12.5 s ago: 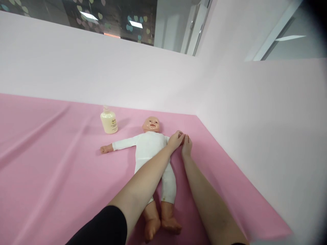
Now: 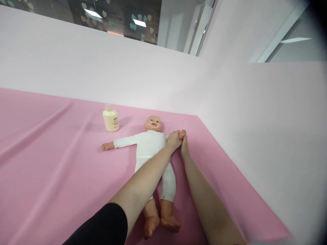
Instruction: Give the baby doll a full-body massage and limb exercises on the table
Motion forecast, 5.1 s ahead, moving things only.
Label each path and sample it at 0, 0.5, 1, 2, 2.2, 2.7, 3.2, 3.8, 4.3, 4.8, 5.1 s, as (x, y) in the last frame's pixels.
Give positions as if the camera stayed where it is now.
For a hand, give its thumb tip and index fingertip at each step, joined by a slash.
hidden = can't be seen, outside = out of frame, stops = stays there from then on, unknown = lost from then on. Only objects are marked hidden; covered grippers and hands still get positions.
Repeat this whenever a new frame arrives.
left hand: (182, 138)/(181, 136) (180, 138)/(180, 135) (181, 139)/(182, 136) (186, 142)/(188, 136) stops
right hand: (184, 132)/(179, 129) (179, 136)/(182, 130) (180, 137)/(186, 131) (189, 137)/(188, 138) (189, 137)/(188, 138) (186, 135)/(186, 136) (189, 136)/(186, 137) stops

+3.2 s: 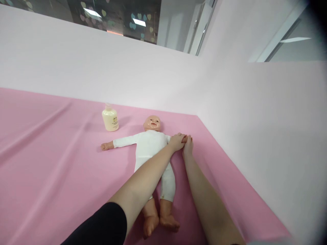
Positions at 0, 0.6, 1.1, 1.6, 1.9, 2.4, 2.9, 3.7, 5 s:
left hand: (185, 142)/(186, 137) (185, 142)/(186, 137) (186, 142)/(186, 137) (187, 141)/(186, 136) (187, 141)/(185, 137) (184, 138)/(184, 136) (182, 133)/(183, 136) (184, 136)/(184, 139) (181, 143)/(182, 139)

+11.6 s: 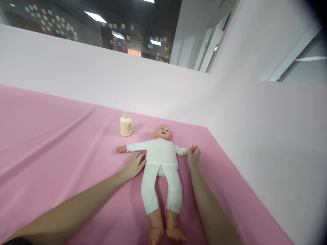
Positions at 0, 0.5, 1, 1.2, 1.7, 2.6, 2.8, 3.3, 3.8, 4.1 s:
left hand: (145, 160)/(147, 156) (142, 151)/(135, 141) (160, 150)/(157, 151) stops
right hand: (191, 149)/(195, 144) (188, 152)/(193, 146) (160, 152)/(153, 141) (157, 153)/(153, 143) (156, 154)/(155, 142) (152, 155)/(154, 143) (156, 149)/(154, 143) (154, 152)/(154, 143) (155, 151)/(154, 143) (156, 150)/(154, 143)

